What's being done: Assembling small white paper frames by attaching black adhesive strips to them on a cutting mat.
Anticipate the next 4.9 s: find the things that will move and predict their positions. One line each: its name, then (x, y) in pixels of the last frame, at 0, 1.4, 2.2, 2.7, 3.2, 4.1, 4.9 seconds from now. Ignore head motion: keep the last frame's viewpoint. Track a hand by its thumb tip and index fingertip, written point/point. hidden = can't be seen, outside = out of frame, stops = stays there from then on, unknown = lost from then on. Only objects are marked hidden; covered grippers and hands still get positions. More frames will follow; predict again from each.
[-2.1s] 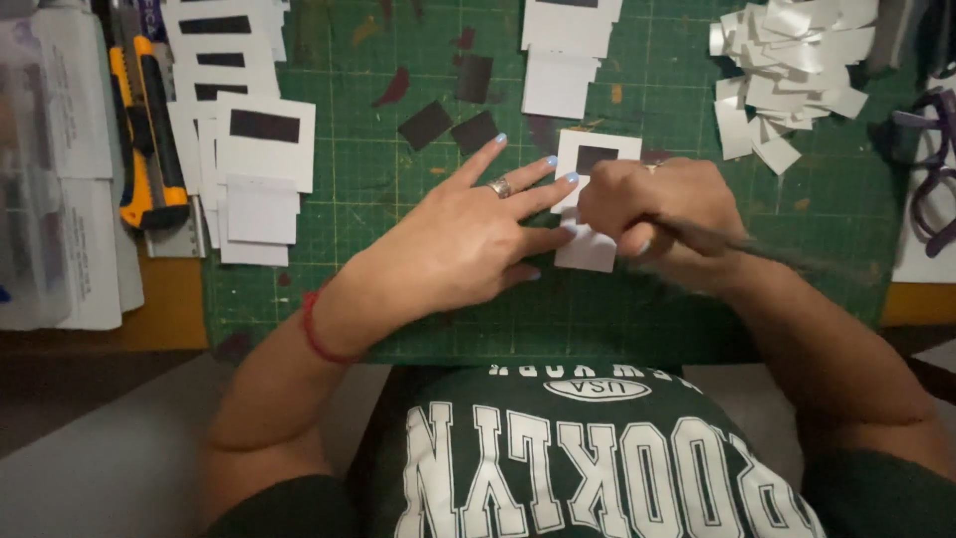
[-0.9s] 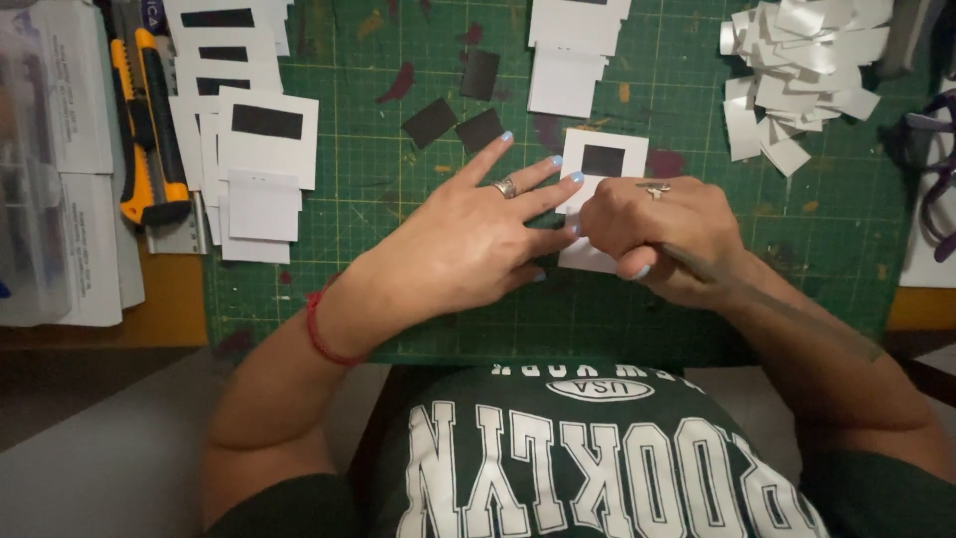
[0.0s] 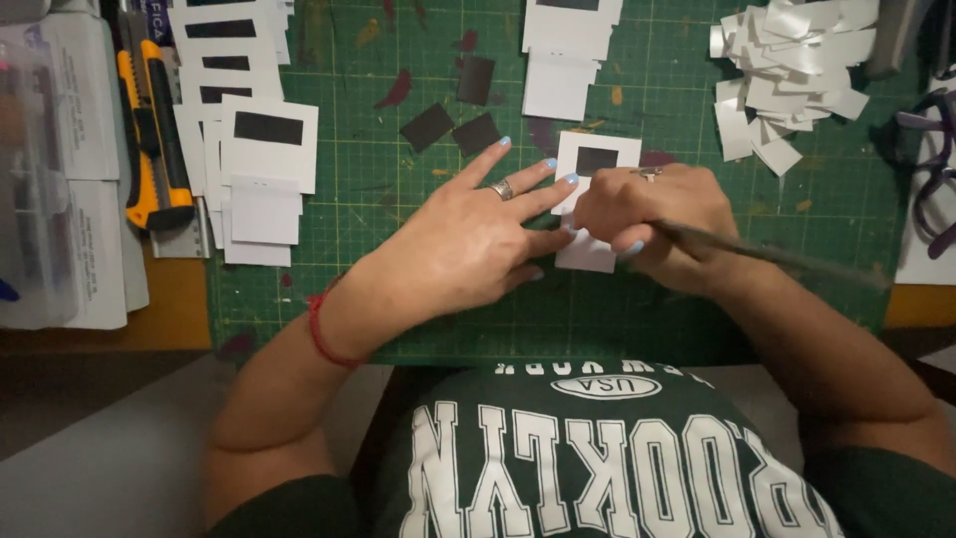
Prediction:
red-handled scissors: (662, 229) (797, 172) (823, 143) outside outside hidden hidden
left hand: (537, 272)/(570, 236) (555, 259)/(592, 212) (550, 128)/(550, 51) (548, 131)/(549, 78) (550, 132)/(551, 74) (542, 144)/(544, 81) (544, 140)/(545, 66)
right hand: (623, 242)/(613, 246) (809, 165)/(739, 191) (825, 134)/(762, 168) outside outside/(539, 16) unknown

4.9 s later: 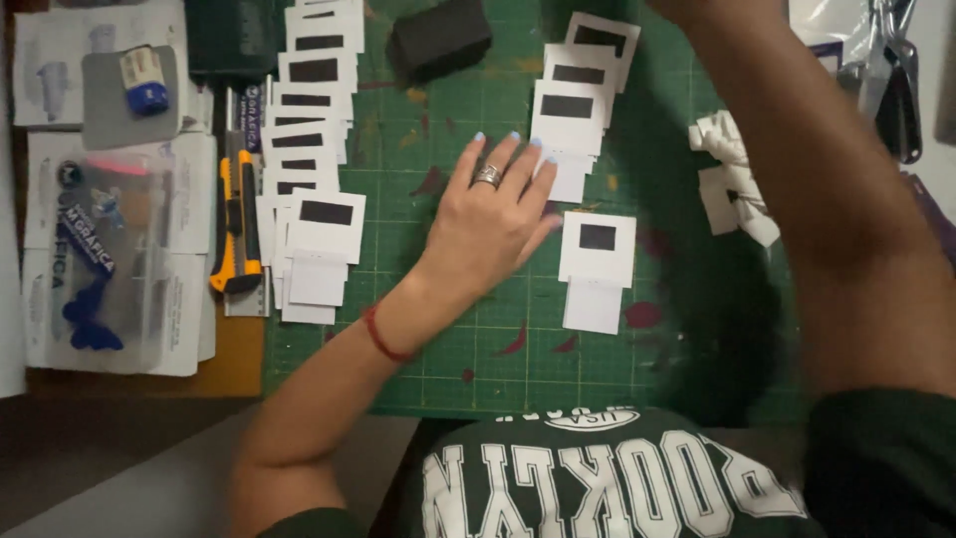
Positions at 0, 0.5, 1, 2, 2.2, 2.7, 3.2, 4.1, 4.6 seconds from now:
white card with short black strip: (596, 267) (599, 267) (601, 267) (558, 186) stops
stack of white cards with black strips: (577, 99) (577, 99) (577, 99) (577, 99) (577, 99) (578, 89) (580, 93) (582, 105) (579, 123)
left hand: (555, 221)/(552, 166) (577, 308)/(571, 216) (570, 312)/(579, 214) (543, 241)/(529, 160) (541, 232)/(529, 167) (541, 228)/(531, 176) (544, 229)/(532, 177) (540, 230)/(536, 176) (549, 201)/(519, 111)

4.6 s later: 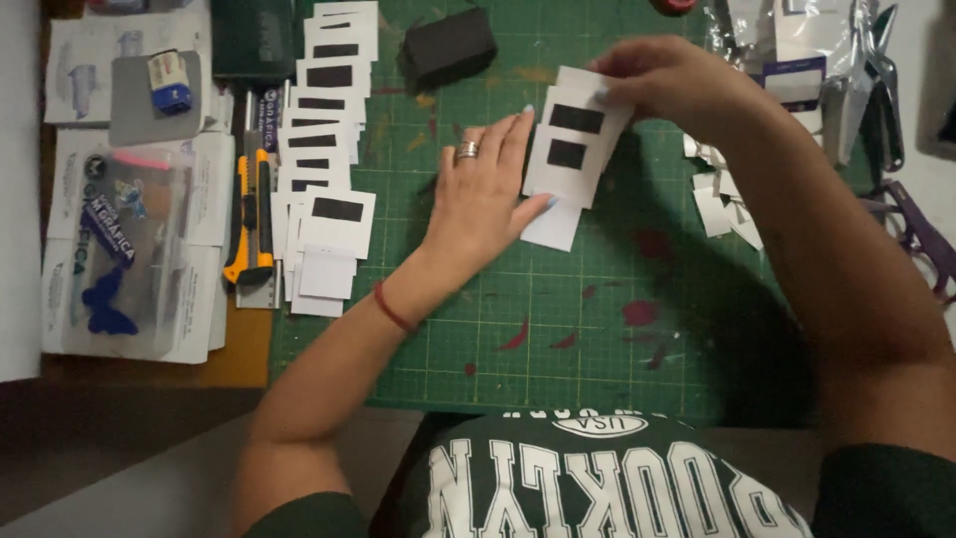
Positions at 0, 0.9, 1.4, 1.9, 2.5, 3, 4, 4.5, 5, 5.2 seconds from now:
white card with short black strip: (560, 182) (302, 307) (317, 299) (333, 316) (341, 311) (329, 306) hidden hidden (312, 272) (312, 272)
stack of white cards with black strips: (580, 120) (321, 232) (335, 233) (358, 238) (341, 223) (321, 235) (341, 221) (332, 205) (315, 216) (308, 221)
left hand: (550, 200)/(524, 113) (288, 293)/(302, 255) (305, 284)/(278, 228) (382, 251)/(329, 169) (362, 237)/(327, 171) (379, 321)/(298, 253) (370, 246)/(300, 172) (356, 219)/(296, 151) (437, 225)/(402, 134) (562, 211)/(580, 137)
right hand: (605, 96)/(589, 82) (510, 171)/(481, 131) (562, 211)/(535, 184) (606, 267)/(579, 237) (742, 247)/(727, 204) (759, 241)/(744, 202) (744, 276)/(721, 229) (789, 251)/(774, 201) (848, 134)/(848, 88) (850, 125)/(843, 48)

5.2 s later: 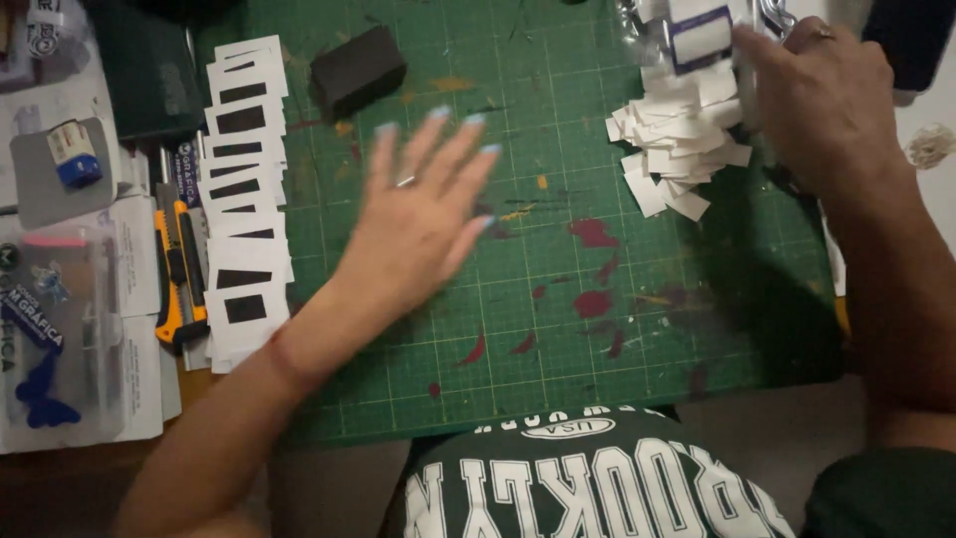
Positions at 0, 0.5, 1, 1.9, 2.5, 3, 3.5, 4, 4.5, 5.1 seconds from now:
clear plastic bag with purple label: (684, 30) outside outside outside outside outside outside outside (665, 51) (658, 76)
bunch of blank white cards: hidden hidden hidden hidden hidden hidden hidden (680, 52) (652, 243) (545, 302)
left hand: (491, 225)/(493, 150) (644, 57)/outside (611, 72)/outside (618, 63)/outside (618, 63)/outside (604, 62)/outside outside outside outside (514, 255)/(537, 257)
right hand: (762, 92)/(743, 18) (747, 41)/(739, 13) (668, 21)/outside (674, 17)/outside outside (694, 34)/outside (687, 35)/(698, 11) (700, 62)/(708, 42) (694, 284)/(690, 275) (600, 271)/(573, 320)

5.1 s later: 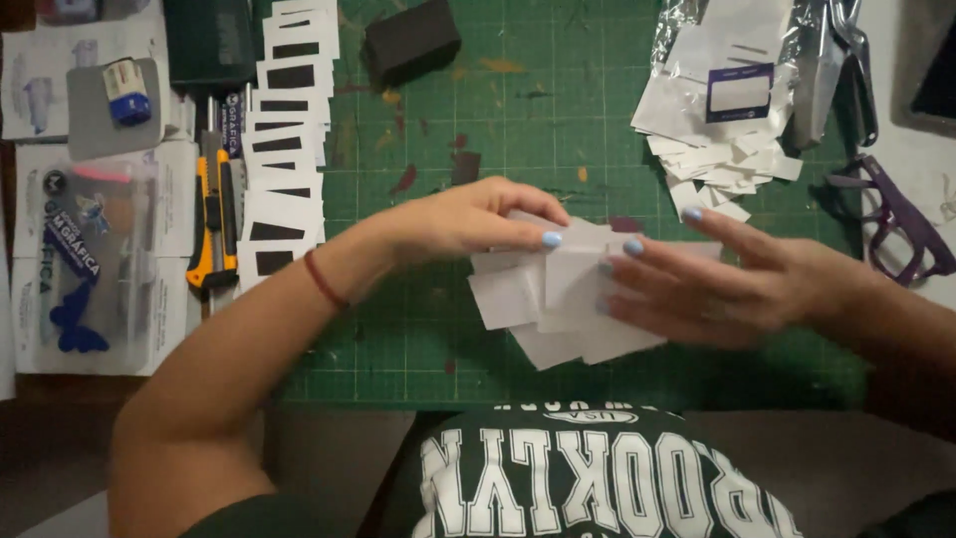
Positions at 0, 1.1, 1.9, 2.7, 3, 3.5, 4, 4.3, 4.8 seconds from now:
clear plastic bag with purple label: (720, 72) (720, 72) (720, 72) (720, 72) (720, 72) (720, 72) (720, 72) (720, 72) (762, 31)
bunch of blank white cards: (575, 291) (544, 275) (501, 270) (524, 258) (547, 255) (545, 260) (560, 262) (571, 268) (571, 268)
bunch of blank white cards: hidden (590, 284) (608, 231) (548, 112) (570, 102) stops
left hand: (552, 240)/(572, 246) (505, 275)/(505, 235) (486, 281)/(482, 243) (507, 280)/(496, 232) (513, 279)/(506, 217) (515, 303)/(503, 232) (521, 339)/(515, 267) (536, 291)/(547, 232) (700, 153)/(740, 113)
right hand: (633, 268)/(603, 312) (594, 78)/(567, 54) (644, 180)/(627, 178) (587, 97)/(585, 54) (617, 214)/(595, 176) (622, 244)/(606, 225) (606, 257)/(588, 227) (749, 182)/(733, 152) (823, 117)/(815, 52)

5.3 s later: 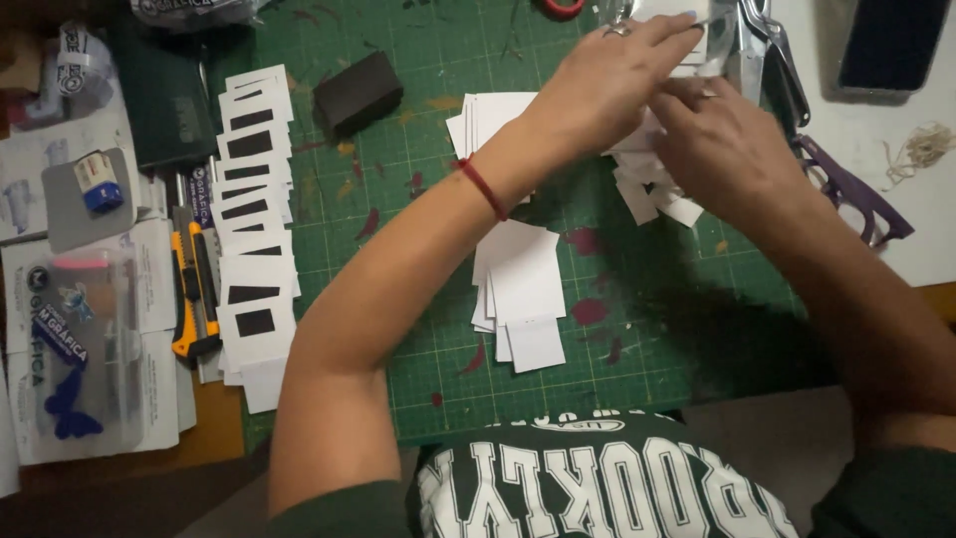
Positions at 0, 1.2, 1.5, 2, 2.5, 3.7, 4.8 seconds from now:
clear plastic bag with purple label: (684, 27) (705, 33) (695, 51) (689, 59) (691, 52) (741, 16) (746, 7)
small bunch of blank white cards: hidden (702, 89) (716, 143) (597, 231) (525, 226) stops
left hand: (626, 84)/(703, 31) (663, 50)/(714, 21) (654, 41)/(723, 13) (658, 60)/(705, 38) (643, 62)/(667, 77) (699, 52)/(727, 38) (696, 34)/(732, 25)
right hand: (662, 135)/(649, 88) (764, 69)/(748, 106) (802, 161)/(800, 150) (669, 213)/(646, 202) (557, 187)/(528, 164) (684, 53)/(688, 28) (700, 38)/(699, 19)

